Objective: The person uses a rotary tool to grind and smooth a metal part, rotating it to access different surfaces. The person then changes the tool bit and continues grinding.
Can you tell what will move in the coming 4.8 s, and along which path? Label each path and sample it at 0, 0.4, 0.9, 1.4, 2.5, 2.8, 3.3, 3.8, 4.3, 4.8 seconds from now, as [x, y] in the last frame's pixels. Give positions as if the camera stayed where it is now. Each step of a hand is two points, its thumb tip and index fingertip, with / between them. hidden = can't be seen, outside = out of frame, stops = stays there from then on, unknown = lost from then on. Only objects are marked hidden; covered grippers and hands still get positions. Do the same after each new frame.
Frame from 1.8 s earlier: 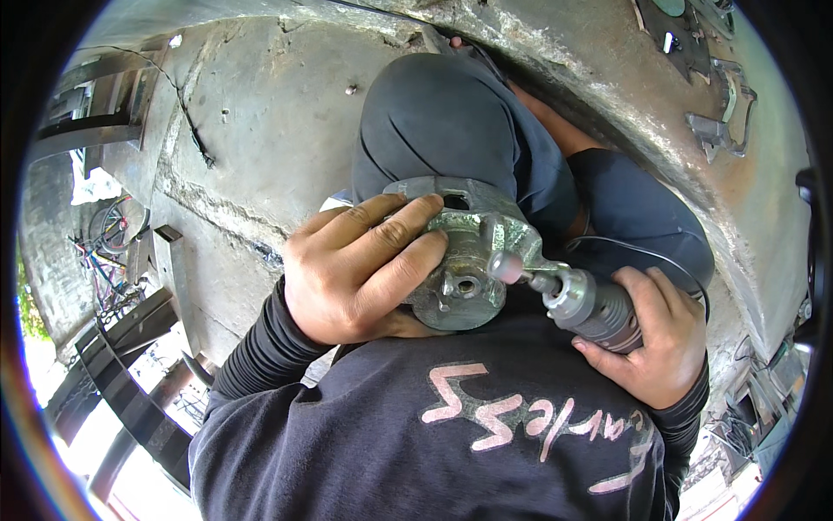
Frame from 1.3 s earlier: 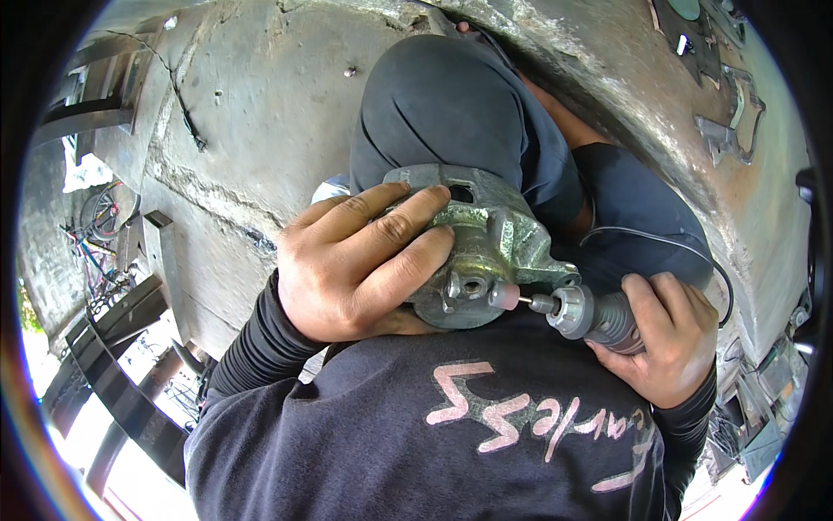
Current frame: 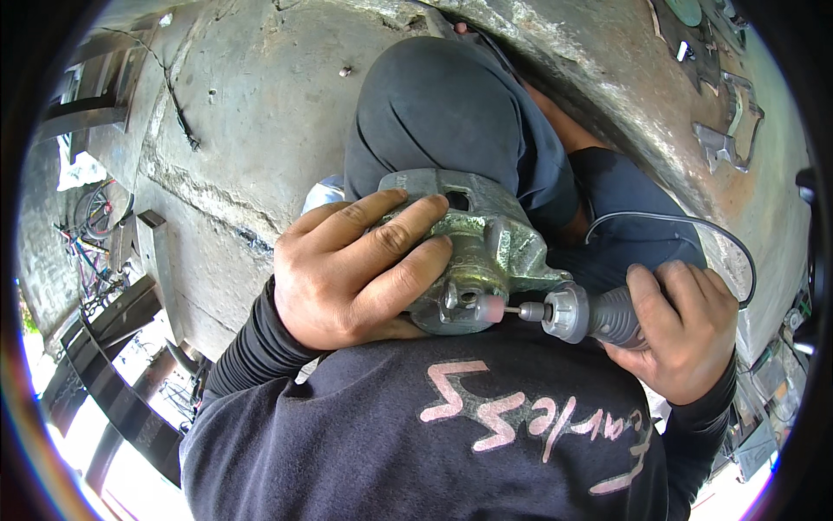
silver metal brake caliper: [471, 247] [472, 248] [471, 249] [472, 250] [428, 231] [374, 267] [396, 275] [423, 260] [431, 251] [432, 252]
gray rotary tool with pink grinding bit: [607, 317] [609, 317] [608, 307] [607, 326] [634, 246] [588, 286] [572, 299] [575, 324] [579, 335] [584, 325]
left hand: [439, 310]/[439, 239] [429, 311]/[439, 241] [426, 318]/[442, 249] [426, 317]/[437, 241] [433, 279]/[312, 192] [428, 280]/[265, 198] [421, 322]/[341, 264] [436, 331]/[412, 281] [449, 325]/[435, 267] [446, 327]/[422, 270]
right hand: [620, 347]/[632, 277] [623, 343]/[635, 274] [632, 339]/[646, 267] [629, 348]/[640, 284] [673, 268]/[577, 188] [607, 361]/[517, 235] [556, 344]/[581, 272] [555, 355]/[599, 285] [566, 363]/[606, 295] [564, 359]/[609, 289]

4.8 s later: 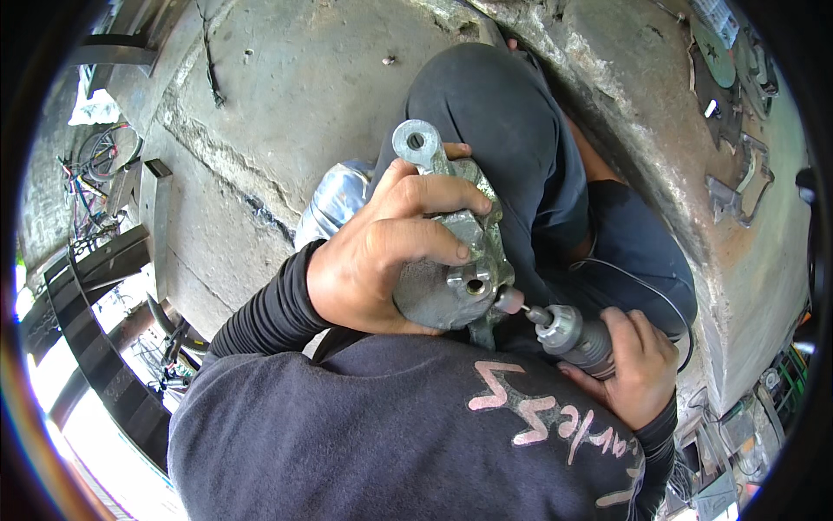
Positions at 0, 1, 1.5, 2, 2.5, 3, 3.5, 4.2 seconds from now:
silver metal brake caliper: [466, 245] [464, 245] [450, 245] [450, 245] [447, 247] [447, 246] [458, 245] [453, 256]
gray rotary tool with pink grinding bit: [583, 341] [579, 341] [577, 328] [565, 327] [563, 329] [575, 319] [606, 260] [612, 233]
left hand: [460, 321]/[464, 258] [465, 320]/[462, 260] [457, 315]/[441, 248] [452, 319]/[432, 249] [452, 318]/[431, 254] [455, 318]/[438, 258] [465, 311]/[458, 241] [472, 315]/[480, 242]
right hand: [559, 371]/[611, 311] [554, 370]/[606, 310] [550, 354]/[601, 295] [540, 356]/[593, 294] [540, 361]/[592, 297] [559, 343]/[607, 288] [621, 274]/[634, 209] [628, 251]/[625, 179]

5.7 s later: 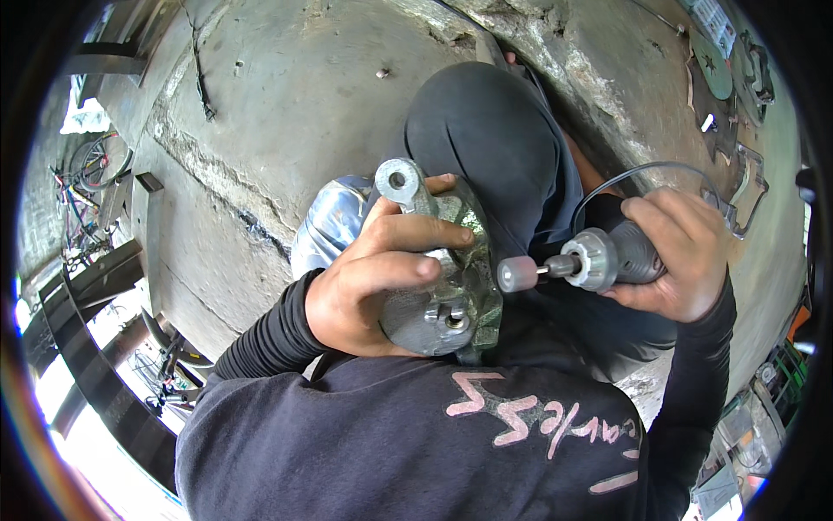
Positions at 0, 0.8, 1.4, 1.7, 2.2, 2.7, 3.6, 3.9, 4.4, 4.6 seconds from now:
gray rotary tool with pink grinding bit: [620, 257] [547, 308] [534, 323] [543, 310] [533, 332] [542, 335] [579, 347] [580, 355] [581, 373] [582, 374]
left hand: [459, 338]/[436, 268] [450, 329]/[390, 250] [443, 338]/[380, 250] [446, 335]/[397, 253] [443, 346]/[404, 250] [448, 344]/[417, 250] [459, 340]/[452, 254] [458, 340]/[459, 244] [467, 341]/[479, 250] [469, 341]/[480, 251]
right hand: [600, 282]/[628, 207] [526, 336]/[557, 274] [521, 347]/[550, 285] [528, 337]/[559, 277] [522, 354]/[548, 296] [528, 353]/[557, 299] [556, 367]/[602, 310] [563, 379]/[611, 319] [578, 395]/[623, 341] [573, 397]/[616, 344]

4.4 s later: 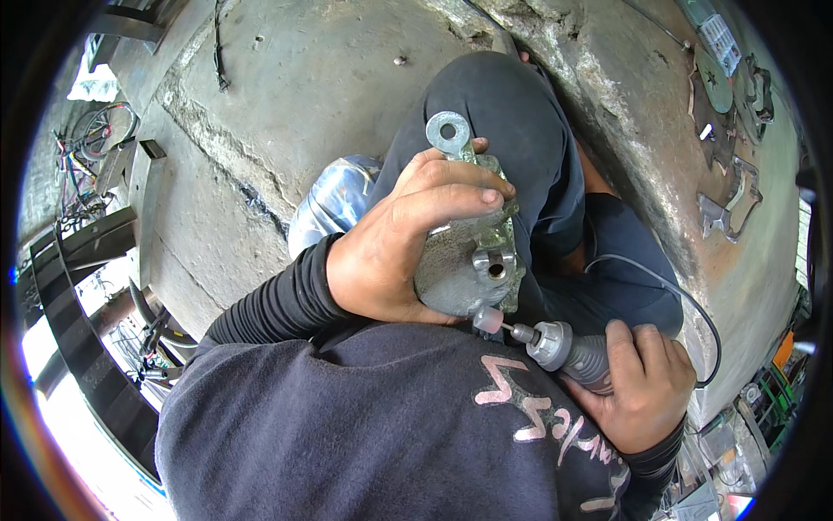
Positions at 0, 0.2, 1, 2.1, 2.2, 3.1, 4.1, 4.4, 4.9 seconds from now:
silver metal brake caliper: [474, 242] [476, 243] [476, 244] [481, 242] [481, 241] [483, 242] [488, 241] [489, 244] [494, 247]
gray rotary tool with pink grinding bit: [582, 358] [583, 359] [587, 347] [586, 355] [582, 354] [580, 340] [569, 340] [578, 331] [571, 335]
left hand: [474, 315]/[505, 202] [476, 315]/[506, 203] [485, 320]/[506, 203] [485, 318]/[505, 178] [485, 321]/[503, 176] [481, 316]/[497, 170] [475, 324]/[498, 165] [492, 310]/[495, 161] [505, 309]/[497, 163]
right hand: [578, 382]/[624, 325] [573, 384]/[617, 328] [571, 378]/[612, 321] [576, 372]/[618, 325] [573, 375]/[613, 328] [577, 367]/[617, 311] [567, 361]/[609, 304] [566, 367]/[606, 305] [555, 364]/[610, 305]

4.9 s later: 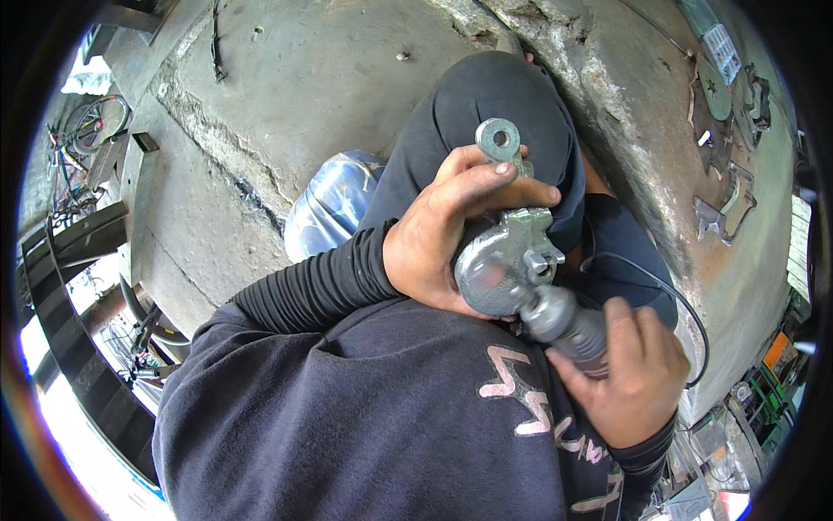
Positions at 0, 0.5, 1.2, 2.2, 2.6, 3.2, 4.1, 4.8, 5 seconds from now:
silver metal brake caliper: [508, 246] [509, 251] [513, 244] [492, 229] [498, 230] [479, 239] [489, 242] stops
gray rotary tool with pink grinding bit: [575, 332] [565, 342] [583, 340] [648, 327] [657, 322] [637, 316] [602, 296] stops
left hand: [513, 307]/[519, 164] [511, 307]/[523, 172] [531, 299]/[494, 206] [494, 298]/[485, 166] [498, 303]/[509, 291] [476, 310]/[453, 232] [468, 279]/[485, 270] [457, 307]/[472, 264] [458, 302]/[465, 238]
right hand: [560, 361]/[613, 303] [563, 364]/[614, 310] [570, 369]/[615, 314] [623, 365]/[642, 295] [646, 361]/[653, 283] [623, 351]/[637, 272] [575, 343]/[591, 271] [576, 337]/[600, 267] [577, 336]/[590, 267]

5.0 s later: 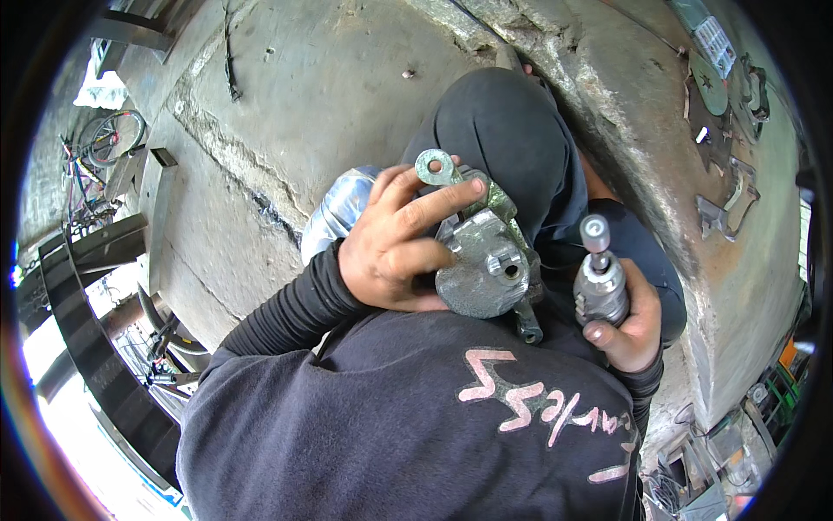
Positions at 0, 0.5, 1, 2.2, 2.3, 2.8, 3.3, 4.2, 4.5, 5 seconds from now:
silver metal brake caliper: [485, 250] [486, 261] [479, 279] [527, 223] [529, 227] [527, 227] [526, 227] [520, 226] [515, 223] [510, 220]
gray rotary tool with pink grinding bit: [601, 290] [616, 290] [637, 290] [620, 330] [611, 334] [611, 330] [598, 333] [626, 327] [590, 351] [599, 342]
left hand: [462, 305]/[464, 243] [397, 259]/[502, 206] [415, 291]/[528, 255] [526, 285]/[498, 182] [524, 293]/[497, 185] [522, 300]/[495, 188] [522, 287]/[496, 187] [520, 292]/[485, 191] [519, 292]/[482, 185] [513, 290]/[476, 182]
right hand: [576, 335]/[590, 269] [604, 325]/[598, 276] [627, 333]/[623, 261] [608, 371]/[662, 328] [602, 374]/[655, 328] [607, 372]/[655, 323] [607, 370]/[653, 322] [623, 370]/[672, 324] [605, 379]/[653, 330] [600, 380]/[643, 332]

